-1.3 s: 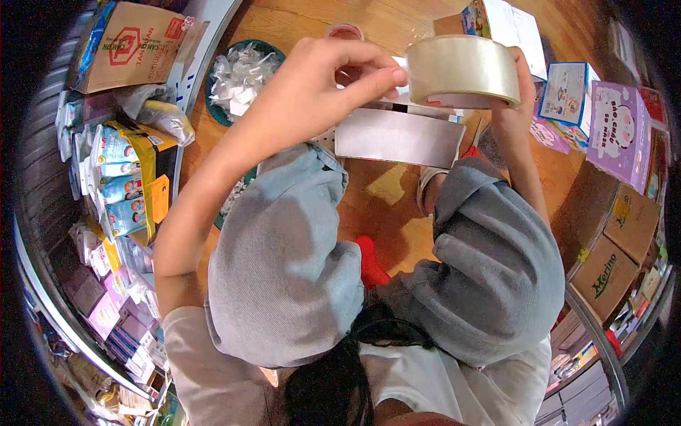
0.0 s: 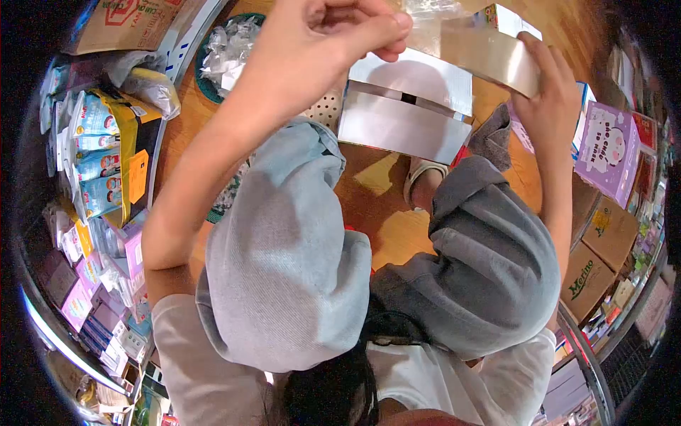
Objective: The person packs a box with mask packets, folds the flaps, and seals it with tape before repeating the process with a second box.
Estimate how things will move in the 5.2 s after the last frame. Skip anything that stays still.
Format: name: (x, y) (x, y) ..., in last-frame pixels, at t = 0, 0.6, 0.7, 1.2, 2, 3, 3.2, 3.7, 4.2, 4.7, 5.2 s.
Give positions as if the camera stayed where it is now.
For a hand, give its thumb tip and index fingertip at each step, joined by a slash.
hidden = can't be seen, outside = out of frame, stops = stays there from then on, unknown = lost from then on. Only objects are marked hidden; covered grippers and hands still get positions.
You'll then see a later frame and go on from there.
roll of clear packing tape: (490, 58) (413, 61) (393, 59) (343, 66) (343, 69) (343, 73) (344, 72) (345, 74) (344, 73) (367, 82) (387, 87)
white cardboard box with blue printed sides: (409, 104) (409, 104) (409, 104) (409, 104) (409, 104) (409, 104) (409, 104) (409, 104) (383, 102) (391, 103) (381, 106)
left hand: (404, 24)/(397, 37) (312, 66)/(321, 72) (324, 76)/(331, 82) (331, 94)/(335, 104) (341, 99)/(343, 105) (338, 60)/(349, 69) (355, 65)/(351, 74) (357, 77)/(355, 73) (358, 112)/(358, 61) (358, 105)/(362, 66) (348, 113)/(353, 61)
right hand: (520, 77)/(521, 37) (431, 84)/(397, 25) (406, 84)/(370, 27) (346, 84)/(320, 41) (336, 86)/(327, 42) (335, 87)/(329, 45) (337, 86)/(329, 42) (336, 88)/(331, 43) (336, 87)/(328, 44) (362, 96)/(361, 54) (388, 100)/(385, 74)

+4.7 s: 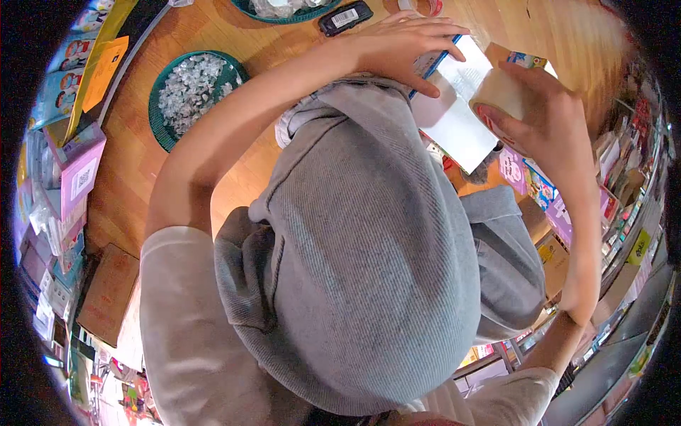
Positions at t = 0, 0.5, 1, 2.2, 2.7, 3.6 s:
roll of clear packing tape: (504, 98) (484, 97) (464, 94) (498, 125) (514, 151) (498, 149)
white cardboard box with blue printed sides: (452, 100) (454, 102) (450, 104) (482, 131) (491, 127) (494, 131)
left hand: (433, 90)/(459, 59) (435, 96)/(463, 54) (433, 86)/(465, 62) (427, 112)/(466, 90) stops
right hand: (496, 107)/(509, 71) (480, 108)/(488, 85) (468, 95)/(475, 88) (516, 129)/(497, 123) (522, 148)/(525, 143) (499, 145)/(507, 143)

